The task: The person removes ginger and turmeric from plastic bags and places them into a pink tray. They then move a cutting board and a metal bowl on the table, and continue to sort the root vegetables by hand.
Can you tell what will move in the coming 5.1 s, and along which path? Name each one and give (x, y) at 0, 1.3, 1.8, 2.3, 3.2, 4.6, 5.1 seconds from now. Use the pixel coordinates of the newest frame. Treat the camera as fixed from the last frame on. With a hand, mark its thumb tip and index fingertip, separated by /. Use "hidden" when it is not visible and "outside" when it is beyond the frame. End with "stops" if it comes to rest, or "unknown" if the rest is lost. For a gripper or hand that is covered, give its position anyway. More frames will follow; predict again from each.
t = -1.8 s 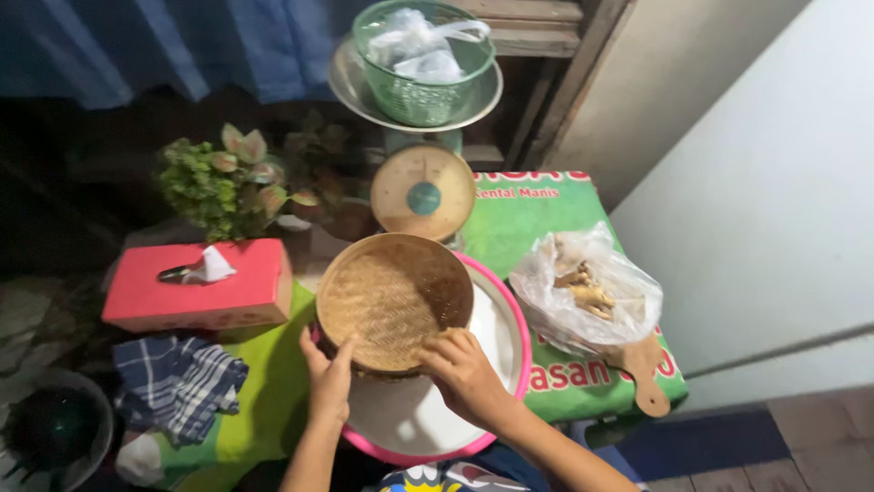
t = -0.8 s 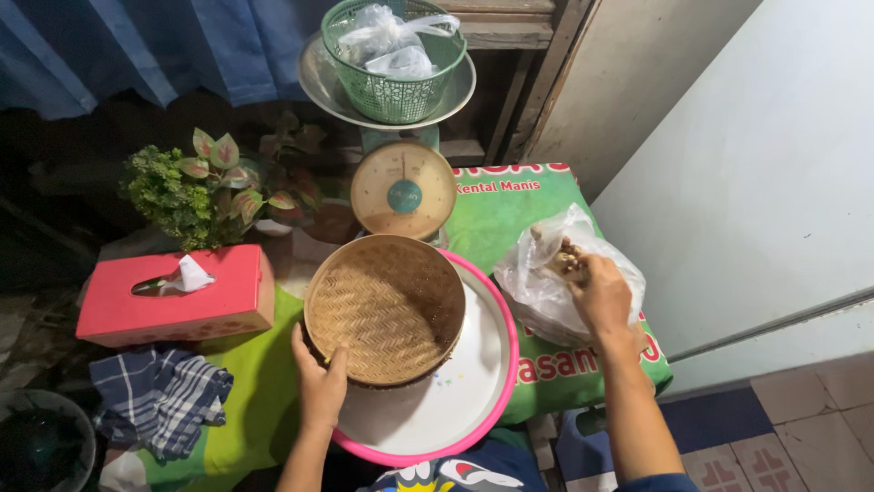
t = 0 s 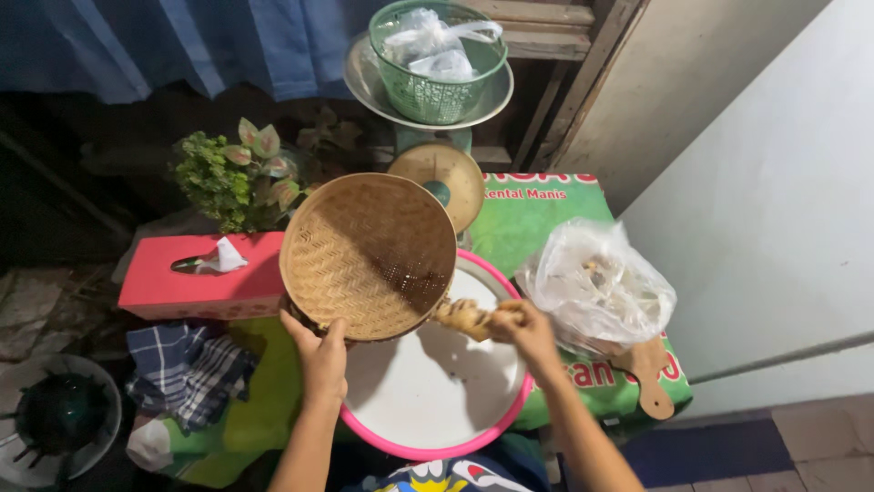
woven bamboo basket: (367, 256) (574, 158) (541, 179) (548, 174) stops
small clear plastic ginger bag: (598, 279) (598, 279) (598, 279) (621, 261) (632, 288) (380, 356) (374, 368)
knobby branched ginger root: (466, 318) (436, 332) (436, 332) (453, 344) (444, 334) stops
left hand: (341, 322)/(290, 306) (420, 380)/(390, 315) (415, 378)/(387, 311) (438, 331)/(443, 311) (532, 326)/(526, 293) (322, 327)/(342, 318) (345, 354)/(339, 324)
right hand: (499, 316)/(498, 308) (577, 220)/(584, 213) (556, 208)/(568, 207) (571, 305)/(578, 291) (685, 220)/(676, 225) (421, 299)/(409, 308) (404, 350)/(395, 317)

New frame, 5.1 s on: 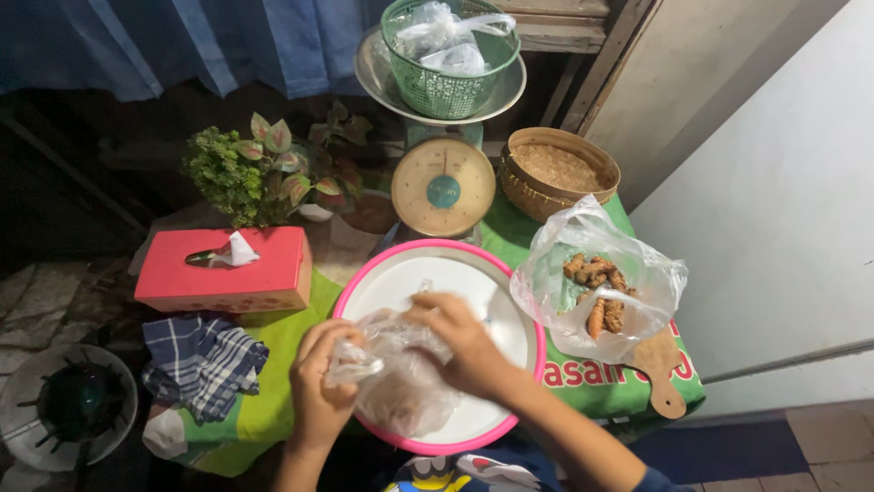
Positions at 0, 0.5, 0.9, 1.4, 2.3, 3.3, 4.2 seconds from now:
large white plastic bag with turmeric: (597, 284) (608, 312) stops
small clear plastic ginger bag: (399, 373) (393, 366) (397, 359) (412, 354) (416, 338) (419, 338) (370, 295)
long ginger root: hidden hidden hidden (405, 327) (402, 323) (415, 326) (468, 366)
left hand: (361, 359)/(356, 330) (335, 335)/(331, 328) (338, 309)/(343, 309) (358, 281)/(363, 295) (361, 285)/(373, 290) (355, 286)/(363, 299) (332, 241)/(321, 230)
right hand: (419, 355)/(411, 322) (566, 322)/(572, 323) (520, 347)/(517, 323) (417, 349)/(411, 308) (414, 347)/(407, 305) (438, 348)/(437, 326) (503, 383)/(474, 337)

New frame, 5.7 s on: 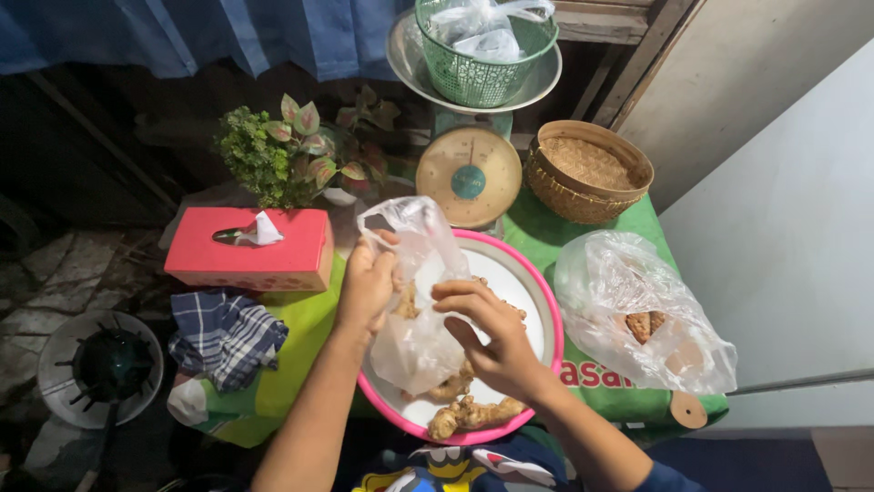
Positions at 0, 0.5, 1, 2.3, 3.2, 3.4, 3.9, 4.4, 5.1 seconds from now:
small clear plastic ginger bag: (414, 297) (414, 305) (413, 315) (402, 316) (418, 318) (422, 312) (428, 293) (443, 285) (464, 252)
curved ginger root: (406, 301) (394, 318) hidden (393, 325) (408, 330) (408, 302) hidden hidden (441, 294)
left hand: (389, 258)/(392, 245) (395, 278)/(393, 263) (406, 280)/(403, 270) (366, 279)/(364, 275) (377, 298)/(373, 290) (374, 277)/(373, 268) (381, 245)/(378, 233) (396, 244)/(396, 234) (468, 313)/(449, 230)
right hand: (447, 331)/(441, 311) (426, 317)/(421, 298) (387, 316)/(382, 303) (481, 358)/(471, 336) (439, 299)/(432, 295) (448, 285)/(441, 281) (493, 271)/(487, 250) (500, 286)/(504, 233) (521, 237)/(516, 231)

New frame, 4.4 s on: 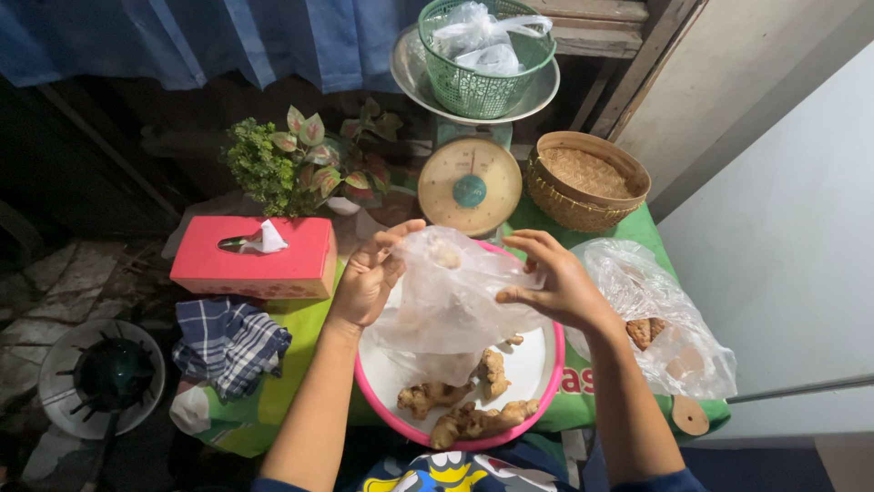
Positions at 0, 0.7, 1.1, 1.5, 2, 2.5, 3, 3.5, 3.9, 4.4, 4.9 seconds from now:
small clear plastic ginger bag: (448, 298) (467, 264) (457, 261) (430, 233) (490, 277) (488, 232) (630, 147) (586, 168) (594, 175) stops
long ginger root: (481, 421) (481, 421) (481, 421) (481, 421) (481, 421) (481, 421) (481, 421) (481, 421) (481, 421) (470, 400) (463, 381)
clustered ginger root: (451, 387) (451, 387) (451, 387) (451, 387) (451, 387) (451, 387) (451, 387) (451, 387) (451, 387) (437, 380) (432, 362)
left hand: (400, 260)/(400, 250) (471, 326)/(451, 245) (453, 278)/(436, 241) (428, 269)/(412, 235) (469, 338)/(472, 315) (443, 359)/(432, 305) (442, 360)/(435, 305) (439, 357)/(432, 303) (444, 422)/(436, 336) (444, 407)/(429, 344) (402, 378)/(416, 350)
right hand: (502, 299)/(505, 247) (521, 251)/(516, 245) (511, 264)/(516, 213) (463, 309)/(482, 243) (495, 293)/(486, 273) (487, 240)/(502, 222) (595, 161)/(623, 144) (577, 182)/(587, 169) (517, 431)/(505, 359) (466, 370)/(464, 358) (459, 411)/(453, 351)

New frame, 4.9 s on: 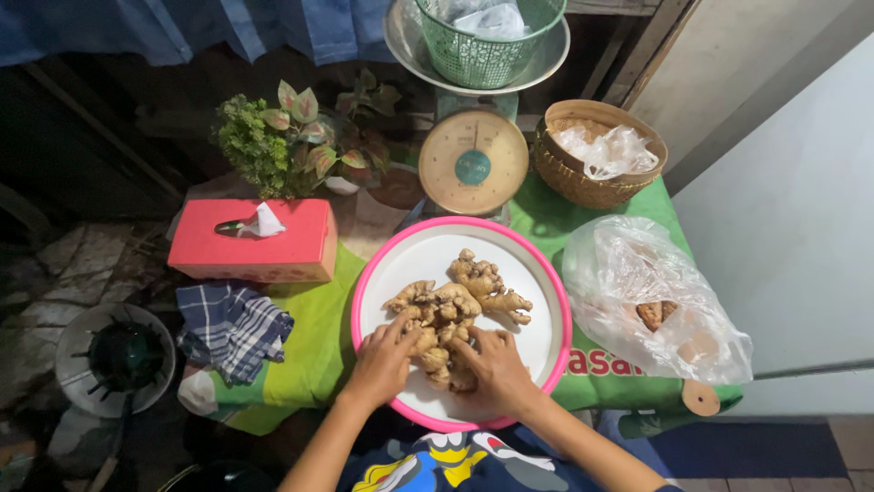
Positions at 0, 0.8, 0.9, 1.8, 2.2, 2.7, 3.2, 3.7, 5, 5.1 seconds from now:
long ginger root: (462, 366) (465, 270) (458, 267) (442, 252) stops
clustered ginger root: (432, 343) (426, 306) (429, 305) (465, 290) (466, 297) (452, 289) stops
curved ginger root: (433, 299) (421, 283) (422, 283) (397, 267) (397, 267) (397, 267) (401, 268) (394, 276) (406, 261) (405, 263)
left hand: (401, 359)/(416, 331) (407, 307)/(412, 294) (409, 302)/(414, 291) (466, 289)/(470, 277) (455, 290)/(465, 275) (392, 341)/(394, 325) (401, 316)/(405, 307) (437, 249)/(434, 228) (420, 284)/(404, 255) (408, 288)/(398, 257)
right hand: (458, 393)/(453, 335) (469, 263)/(475, 242) (461, 261)/(465, 241) (481, 297)/(494, 272) (480, 302)/(489, 275) (474, 296)/(481, 280) (449, 352)/(451, 314) (451, 347)/(457, 326) (506, 294)/(507, 279) (501, 288)/(501, 274)

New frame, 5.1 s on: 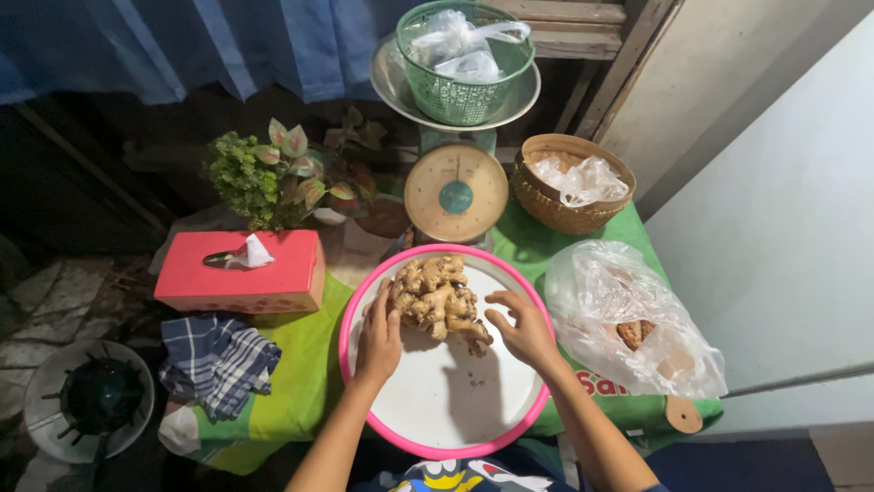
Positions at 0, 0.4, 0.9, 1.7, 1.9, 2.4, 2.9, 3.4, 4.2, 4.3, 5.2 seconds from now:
small metal knife: hidden hidden hidden hidden hidden hidden hidden hidden (355, 269) (355, 268) (370, 291)
left hand: (396, 316)/(385, 285) (419, 365)/(376, 295) (422, 373)/(382, 318) (422, 371)/(383, 314) (419, 372)/(385, 320) (410, 368)/(375, 297) (369, 265)/(372, 261) (370, 274)/(360, 270) (363, 277)/(360, 257) (353, 278)/(357, 254) (379, 349)/(375, 315)
right hand: (486, 311)/(485, 297) (434, 267)/(436, 258) (396, 245)/(405, 232) (405, 235)/(397, 231) (446, 264)/(435, 251) (482, 302)/(480, 294) (486, 305)/(493, 293) stops

